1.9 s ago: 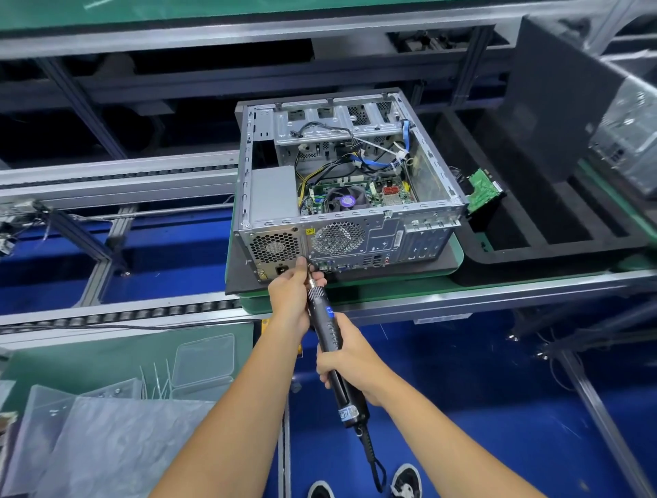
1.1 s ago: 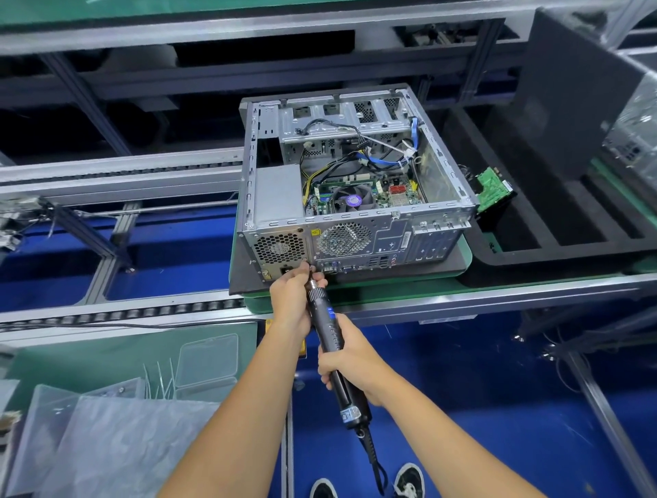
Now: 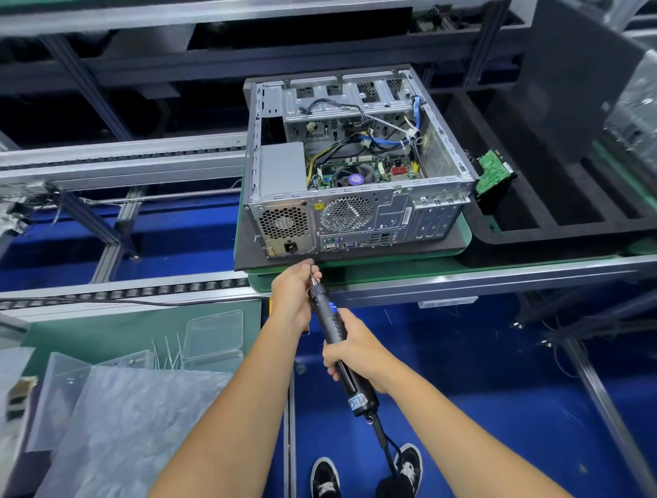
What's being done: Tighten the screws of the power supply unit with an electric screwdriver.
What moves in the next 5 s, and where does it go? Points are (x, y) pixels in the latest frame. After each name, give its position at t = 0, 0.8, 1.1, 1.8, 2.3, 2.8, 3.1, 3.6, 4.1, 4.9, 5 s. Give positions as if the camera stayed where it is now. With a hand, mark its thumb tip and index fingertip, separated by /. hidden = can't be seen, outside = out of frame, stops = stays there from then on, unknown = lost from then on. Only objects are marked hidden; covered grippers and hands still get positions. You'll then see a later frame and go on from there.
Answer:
black electric screwdriver: (340, 344) (335, 342) (334, 341) (329, 327) (327, 320) (330, 324) (330, 323) (328, 321) (333, 323) (333, 333) (333, 332)
left hand: (307, 266)/(314, 261) (304, 262)/(308, 263) (305, 262)/(311, 262) (309, 248)/(317, 248) (303, 241)/(310, 243) (311, 249)/(320, 250) (311, 248)/(320, 248) (309, 244)/(317, 244) (312, 248)/(318, 246) (312, 260)/(319, 263) (312, 260)/(319, 262)
right hand: (324, 360)/(320, 324) (319, 357)/(316, 324) (318, 356)/(317, 322) (313, 341)/(315, 309) (305, 316)/(312, 301) (310, 322)/(316, 305) (310, 322)/(316, 304) (308, 319)/(312, 302) (312, 321)/(315, 301) (313, 331)/(317, 313) (313, 330)/(315, 310)

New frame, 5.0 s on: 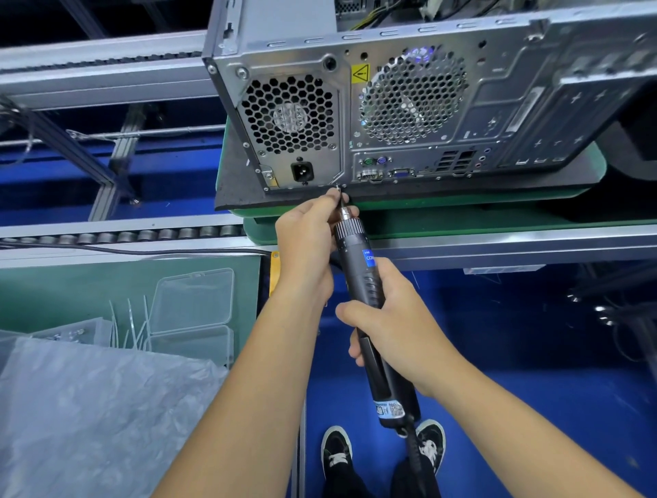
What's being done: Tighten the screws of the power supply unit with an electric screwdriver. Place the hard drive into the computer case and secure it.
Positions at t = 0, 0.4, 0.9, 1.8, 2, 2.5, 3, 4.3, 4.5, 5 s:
black electric screwdriver: (370, 314) (368, 312) (368, 311) (364, 309) (369, 307) (376, 304) (405, 312) outside outside outside
left hand: (339, 195)/(350, 199) (341, 193)/(349, 196) (340, 194)/(343, 197) (336, 196)/(340, 204) (338, 193)/(339, 205) (334, 181)/(332, 211) (341, 191)/(352, 195) outside outside outside
right hand: (337, 309)/(341, 277) (327, 314)/(339, 276) (335, 340)/(333, 270) (326, 329)/(334, 276) (333, 295)/(337, 273) (338, 298)/(344, 275) (368, 317)/(371, 291) outside outside outside

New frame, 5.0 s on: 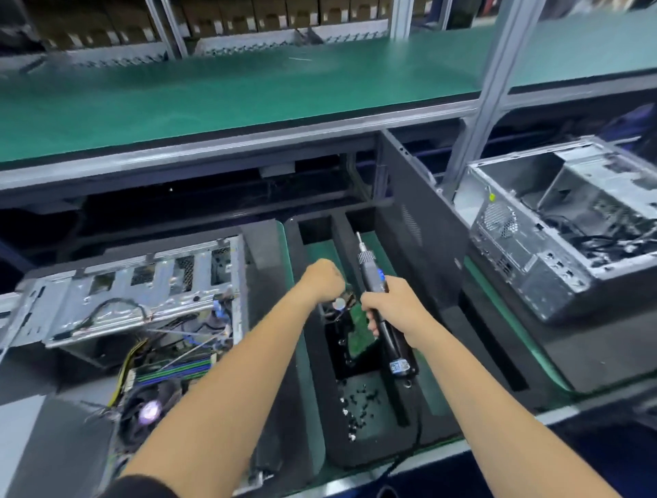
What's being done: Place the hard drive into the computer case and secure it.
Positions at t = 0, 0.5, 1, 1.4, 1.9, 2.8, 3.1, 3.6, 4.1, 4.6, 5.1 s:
black electric screwdriver: (384, 311) (390, 303) (393, 301) (393, 273) (277, 277) (248, 303) (256, 300) (259, 305) (263, 315) (252, 323) (263, 317)
hard drive with green circuit board: (358, 334) (365, 336) (362, 321) (328, 231) (190, 247) (201, 292) (202, 287) (207, 296) (210, 303) (201, 318) (197, 354)
zip-tied bundle of blue and black cables: (200, 337) (200, 337) (200, 337) (200, 337) (200, 337) (200, 337) (217, 334) (225, 352) (232, 351) stops
left hand: (333, 283)/(342, 286) (370, 359)/(364, 315) (376, 333)/(365, 288) (329, 205)/(302, 204) (135, 204)/(202, 198) (149, 273)/(156, 265) (193, 338)/(185, 345) (215, 384)/(192, 389) (209, 363)/(200, 348) (177, 310)/(191, 320) (177, 346)/(186, 351)
right hand: (363, 304)/(369, 298) (372, 302)/(374, 298) (375, 295)/(378, 292) (361, 242)/(369, 254) (225, 261)/(238, 260) (207, 286)/(216, 282) (222, 280)/(223, 278) (227, 289)/(231, 285) (230, 298)/(235, 293) (212, 315)/(224, 297) (219, 313)/(244, 295)

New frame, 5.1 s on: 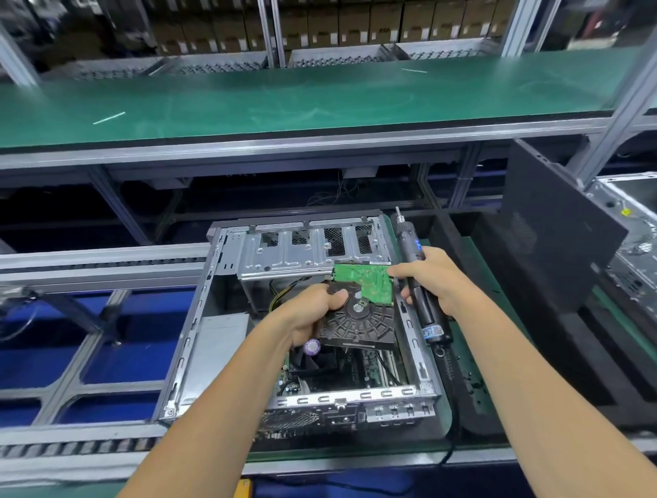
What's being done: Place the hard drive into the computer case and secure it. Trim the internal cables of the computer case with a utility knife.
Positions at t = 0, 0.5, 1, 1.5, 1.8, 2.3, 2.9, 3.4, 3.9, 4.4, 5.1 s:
black electric screwdriver: (421, 282) (413, 281) (414, 279) (415, 278) (415, 278) (419, 278) (483, 303) (500, 332) (415, 326) (413, 327) hidden
hard drive with green circuit board: (359, 305) (348, 315) (357, 300) (356, 275) (351, 257) (352, 255) (351, 244) stops
left hand: (346, 295)/(354, 299) (336, 305)/(333, 309) (344, 280)/(329, 283) (357, 295)/(348, 287) (348, 290)/(342, 287) (357, 278)/(350, 291) (363, 286)/(369, 285) (393, 262)/(403, 265) (393, 257)/(405, 258) (372, 251)/(384, 250) (289, 260)/(294, 270)
right hand: (386, 272)/(399, 262) (387, 277)/(395, 265) (389, 274)/(395, 259) (390, 273)/(393, 255) (390, 273)/(392, 261) (390, 269)/(398, 265) (462, 291)/(471, 289) (484, 312)/(504, 309) (397, 301)/(412, 300) (403, 295)/(417, 302) (290, 264)/(291, 267)

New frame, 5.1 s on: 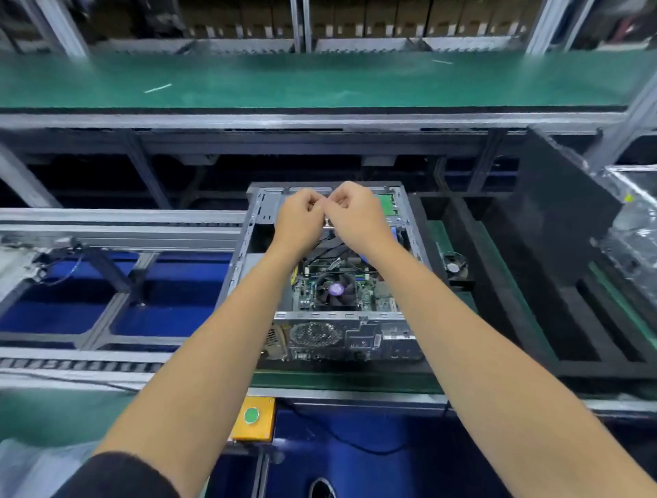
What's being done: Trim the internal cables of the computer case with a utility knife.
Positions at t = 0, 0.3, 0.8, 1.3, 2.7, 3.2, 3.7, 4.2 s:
red and black utility knife: hidden hidden outside outside outside (102, 443) (356, 279) (403, 218)
translucent plastic sheet: (36, 467) (36, 467) (36, 467) (36, 467) outside outside hidden hidden
left hand: (325, 203)/(329, 210) (224, 260)/(226, 274) (133, 369)/(130, 383) (91, 408)/(94, 418) (111, 403)/(115, 413) (191, 387)/(200, 375) (359, 264)/(357, 275) (384, 199)/(383, 239)
right hand: (328, 203)/(328, 206) (223, 268)/(224, 273) (131, 438)/(126, 439) outside outside (203, 388)/(201, 354) (359, 250)/(353, 262) (408, 201)/(392, 215)

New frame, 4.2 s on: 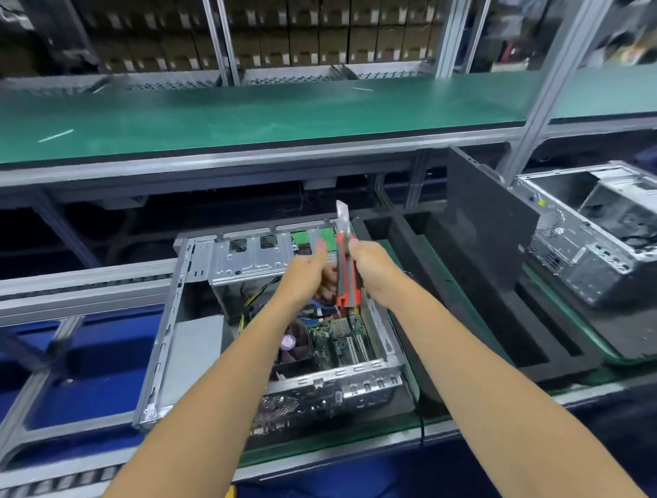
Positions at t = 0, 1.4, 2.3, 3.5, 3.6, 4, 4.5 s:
red and black utility knife: (346, 262) (373, 294) (365, 284) (368, 293) (367, 292) (358, 291) (357, 292)
zip-tied bundle of blue and black cables: (322, 303) (311, 282) (318, 288) (322, 284) stops
left hand: (325, 240)/(331, 281) (307, 270)/(315, 279) (316, 283)/(323, 275) (323, 275)/(325, 277) (323, 275)/(325, 276) (321, 276)/(319, 276) (327, 287)/(329, 281)
right hand: (350, 237)/(337, 252) (352, 291)/(357, 288) (338, 295)/(372, 298) (348, 299)/(370, 303) (347, 298)/(369, 304) (341, 295)/(362, 300) (342, 294)/(354, 286)

